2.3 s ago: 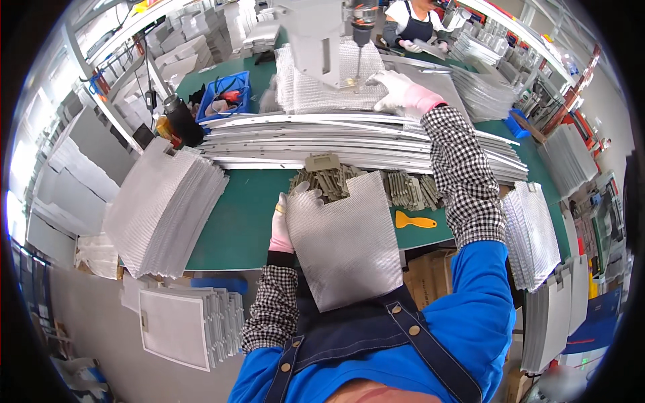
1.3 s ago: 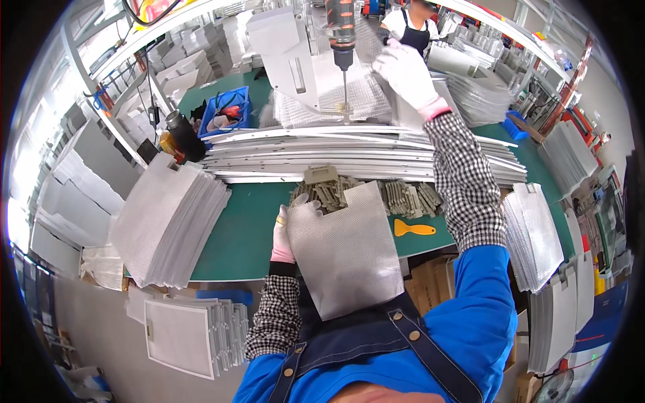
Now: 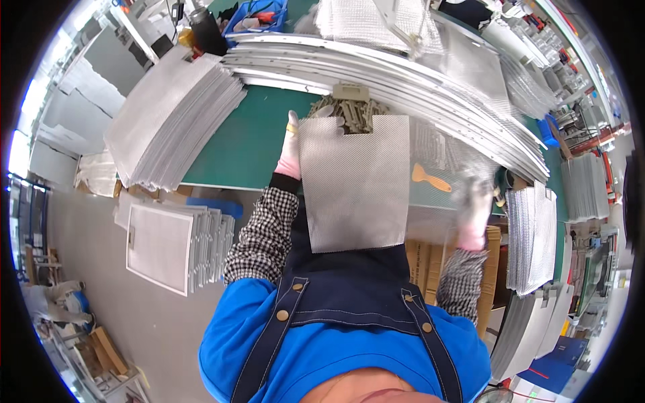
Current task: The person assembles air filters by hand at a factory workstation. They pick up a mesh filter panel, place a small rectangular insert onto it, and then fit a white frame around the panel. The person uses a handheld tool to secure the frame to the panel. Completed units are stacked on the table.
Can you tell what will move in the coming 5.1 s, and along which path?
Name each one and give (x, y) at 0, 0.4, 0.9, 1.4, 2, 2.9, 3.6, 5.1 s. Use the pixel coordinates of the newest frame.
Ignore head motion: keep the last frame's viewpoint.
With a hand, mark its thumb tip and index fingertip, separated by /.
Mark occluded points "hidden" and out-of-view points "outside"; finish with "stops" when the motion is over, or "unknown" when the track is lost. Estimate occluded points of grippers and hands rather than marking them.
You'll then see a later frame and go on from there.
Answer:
notched silver mesh filter panel: (356, 186) (354, 188) (345, 182) (349, 183) (349, 180) (352, 187) (348, 188) (342, 184)
thin notched metal mesh sheet: (448, 181) (355, 196) (346, 185) (349, 185) (349, 183) hidden hidden hidden
thin notched metal mesh sheet: (472, 69) (472, 69) (472, 69) (465, 65) (526, 88) (355, 195) (351, 197) (338, 189)
left hand: (288, 111)/(333, 111) (281, 109)/(330, 108) (279, 116)/(313, 112) (283, 115)/(311, 109) (281, 112)/(317, 109) (286, 113)/(324, 108) (272, 113)/(322, 107) (279, 116)/(300, 107)
right hand: (464, 186)/(477, 166) (403, 193)/(400, 179) (418, 182)/(413, 173) (485, 88)/(499, 90) (519, 144)/(524, 129) (406, 230)/(402, 208) (404, 228)/(400, 205) (527, 239)/(544, 225)

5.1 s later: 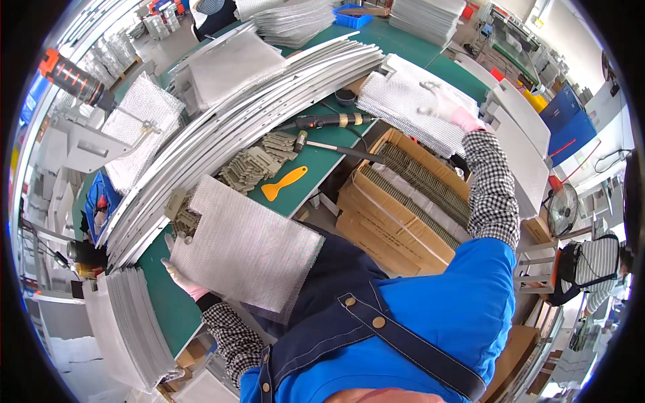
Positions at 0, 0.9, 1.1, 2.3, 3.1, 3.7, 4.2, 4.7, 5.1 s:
notched silver mesh filter panel: (247, 247) (242, 248) (244, 244) (195, 279) (252, 280) (252, 267) (254, 273) (256, 270) (259, 268)
coarse shiny notched mesh sheet: (418, 99) (359, 50) (245, 243) (193, 278) (249, 281) (247, 271) (248, 277) (246, 279) (250, 274)
olive-gray rectangular plastic insert: hidden hidden hidden hidden (303, 173) (232, 135) (215, 225) stops
left hand: (163, 259)/(171, 235) (160, 267)/(173, 240) (161, 264)/(180, 231) (101, 318)/(103, 284) (202, 326)/(214, 261) (184, 273)/(202, 233) (187, 282)/(203, 237) (217, 253)/(202, 243) (220, 252)/(206, 245)
right hand: (420, 109)/(422, 81) (427, 65)/(433, 51) (285, 187)/(274, 174) (251, 256)/(232, 221) (300, 195)/(290, 173) (241, 149)/(236, 138) (218, 216)/(212, 204) (215, 219)/(210, 212) (223, 218)/(215, 212)

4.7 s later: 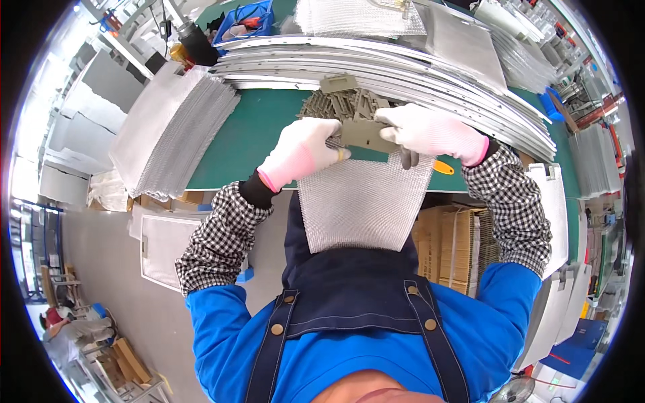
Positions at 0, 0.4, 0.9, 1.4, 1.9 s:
notched silver mesh filter panel: (361, 201) (365, 202) (365, 196) (366, 202) (370, 177)
coarse shiny notched mesh sheet: (361, 201) (365, 202) (365, 196) (366, 202) (370, 177)
olive-gray rectangular plastic insert: (367, 135) (369, 140) (367, 142) (380, 149) (361, 132)
left hand: (342, 155)/(335, 135) (346, 158)/(338, 140) (338, 138)/(344, 121) (365, 168)/(362, 146) (364, 137)/(362, 106)
right hand: (384, 133)/(376, 123) (388, 139)/(377, 126) (400, 150)/(386, 129) (396, 156)/(392, 143) (405, 234)/(414, 221)

